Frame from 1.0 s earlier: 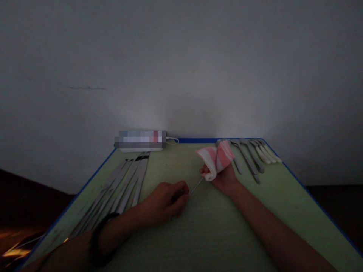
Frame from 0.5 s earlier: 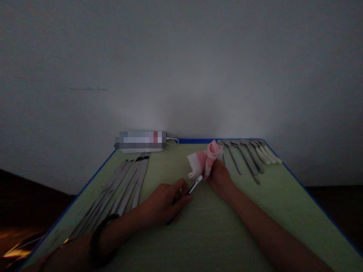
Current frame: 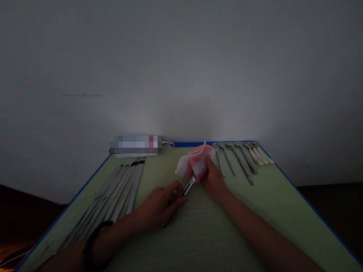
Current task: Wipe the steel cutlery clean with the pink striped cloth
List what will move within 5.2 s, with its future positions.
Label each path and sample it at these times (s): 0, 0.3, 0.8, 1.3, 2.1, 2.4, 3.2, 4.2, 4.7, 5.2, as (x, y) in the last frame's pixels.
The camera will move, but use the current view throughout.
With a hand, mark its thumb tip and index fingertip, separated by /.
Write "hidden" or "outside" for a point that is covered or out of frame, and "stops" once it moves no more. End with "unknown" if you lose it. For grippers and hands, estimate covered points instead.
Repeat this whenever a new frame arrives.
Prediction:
pink and white striped cloth: (196, 162) (200, 157) (199, 162) (206, 162) (195, 162) (196, 163) (195, 163) (189, 162) (185, 161) (202, 159)
steel table knife: (190, 184) (186, 178) (190, 179) (191, 178) (187, 183) (187, 184) (189, 184) (187, 187) (182, 186) (190, 183)
left hand: (186, 199)/(180, 201) (184, 192)/(177, 196) (186, 195)/(180, 199) (187, 195)/(181, 198) (185, 193)/(180, 196) (184, 193)/(181, 196) (184, 194)/(181, 197) (180, 202)/(180, 201) (179, 201)/(184, 202) (180, 204)/(184, 208)
right hand: (208, 156)/(201, 161) (208, 156)/(205, 153) (205, 162)/(203, 160) (214, 161)/(208, 158) (201, 161)/(202, 156) (202, 159)/(198, 158) (198, 158)/(196, 160) unknown

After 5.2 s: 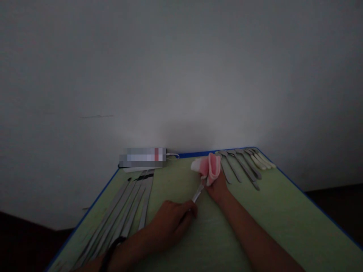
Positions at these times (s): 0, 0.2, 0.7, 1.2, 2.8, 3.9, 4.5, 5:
pink and white striped cloth: (208, 167) (199, 172) (205, 166) hidden hidden (201, 163) (198, 163) hidden
steel table knife: (199, 192) (196, 193) (199, 191) (195, 195) (189, 190) stops
left hand: (191, 213)/(195, 218) (192, 210)/(196, 215) (191, 219)/(194, 226) (193, 220)/(196, 226) (190, 199)/(185, 175) (190, 197)/(190, 183) (190, 197)/(192, 187) (191, 197)/(192, 186)
right hand: (209, 163)/(206, 169) (202, 165)/(199, 172) (212, 158)/(202, 163) unknown

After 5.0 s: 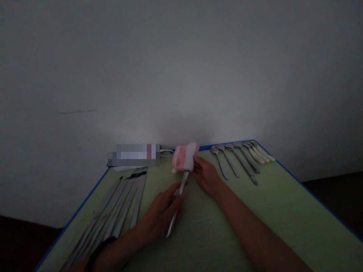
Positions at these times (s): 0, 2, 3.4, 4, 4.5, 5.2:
pink and white striped cloth: hidden hidden (204, 157) (199, 157) (186, 164) (177, 168)
steel table knife: (183, 185) (191, 191) (201, 195) (196, 192) (189, 190) (183, 186)
left hand: (184, 195)/(186, 183) (191, 222)/(195, 208) (196, 270)/(205, 214) (193, 215)/(185, 233) (189, 202)/(185, 221) (184, 192)/(185, 206)

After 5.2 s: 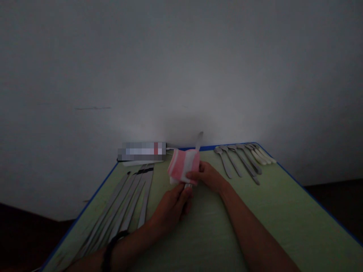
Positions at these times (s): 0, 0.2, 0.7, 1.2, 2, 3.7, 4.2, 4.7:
pink and white striped cloth: (184, 165) (183, 168) (187, 165) (190, 161) (188, 163) (203, 156) (188, 163) (213, 157)
steel table knife: (189, 182) (187, 181) (191, 186) (192, 187) (192, 192) (197, 186) (189, 185) (199, 183)
left hand: (191, 188)/(190, 201) (192, 187)/(190, 205) (195, 197)/(188, 213) (196, 195)/(192, 207) (194, 203)/(193, 217) (196, 196)/(194, 208) (193, 190)/(190, 201) (192, 190)/(198, 201)
right hand: (187, 177)/(185, 171) (187, 181)/(184, 174) (192, 168)/(188, 173) (197, 159)/(190, 163) (198, 158)/(190, 168) (212, 150)/(204, 150) (198, 156)/(193, 167) (216, 151)/(210, 152)

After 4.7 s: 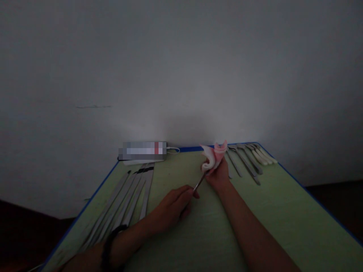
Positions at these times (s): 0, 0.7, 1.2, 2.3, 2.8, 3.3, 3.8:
pink and white striped cloth: (214, 156) (199, 157) (198, 157) (191, 161) (200, 156) (210, 156) hidden
steel table knife: (199, 183) (194, 185) (194, 186) (190, 183) (197, 185) (197, 183) (192, 184)
left hand: (192, 190)/(198, 201) (193, 191)/(196, 201) (196, 195)/(192, 207) (194, 191)/(191, 201) (197, 203)/(194, 214) (192, 192)/(186, 211) (194, 194)/(191, 203)
right hand: (216, 150)/(211, 152) (208, 151)/(200, 150) (205, 152)/(200, 150) (200, 154)/(196, 166) (207, 151)/(201, 153) (214, 150)/(207, 150) unknown

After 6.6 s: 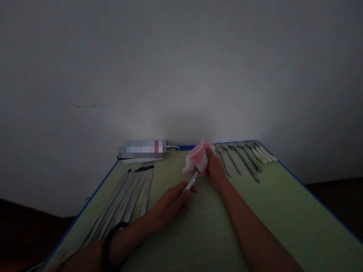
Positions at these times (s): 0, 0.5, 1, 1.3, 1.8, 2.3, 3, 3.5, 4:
pink and white striped cloth: (199, 157) (201, 158) (200, 156) (197, 157) (189, 161) (185, 165) (184, 166) (189, 162) (185, 166)
steel table knife: (193, 180) (200, 181) (197, 180) (194, 179) (191, 179) (188, 178) (187, 175) (191, 182) (190, 176)
left hand: (190, 191)/(195, 194) (196, 200)/(199, 205) (195, 195)/(196, 206) (193, 191)/(191, 204) (191, 187)/(189, 199) (190, 184)/(189, 196) (189, 183)/(188, 195) (195, 192)/(188, 208) (190, 183)/(189, 191)
right hand: (205, 150)/(200, 162) (211, 149)/(200, 157) (209, 149)/(200, 154) (203, 152)/(198, 157) (189, 170)/(189, 164) (185, 178)/(186, 169) (184, 178)/(185, 172) (198, 155)/(191, 165) (189, 163)/(189, 172)

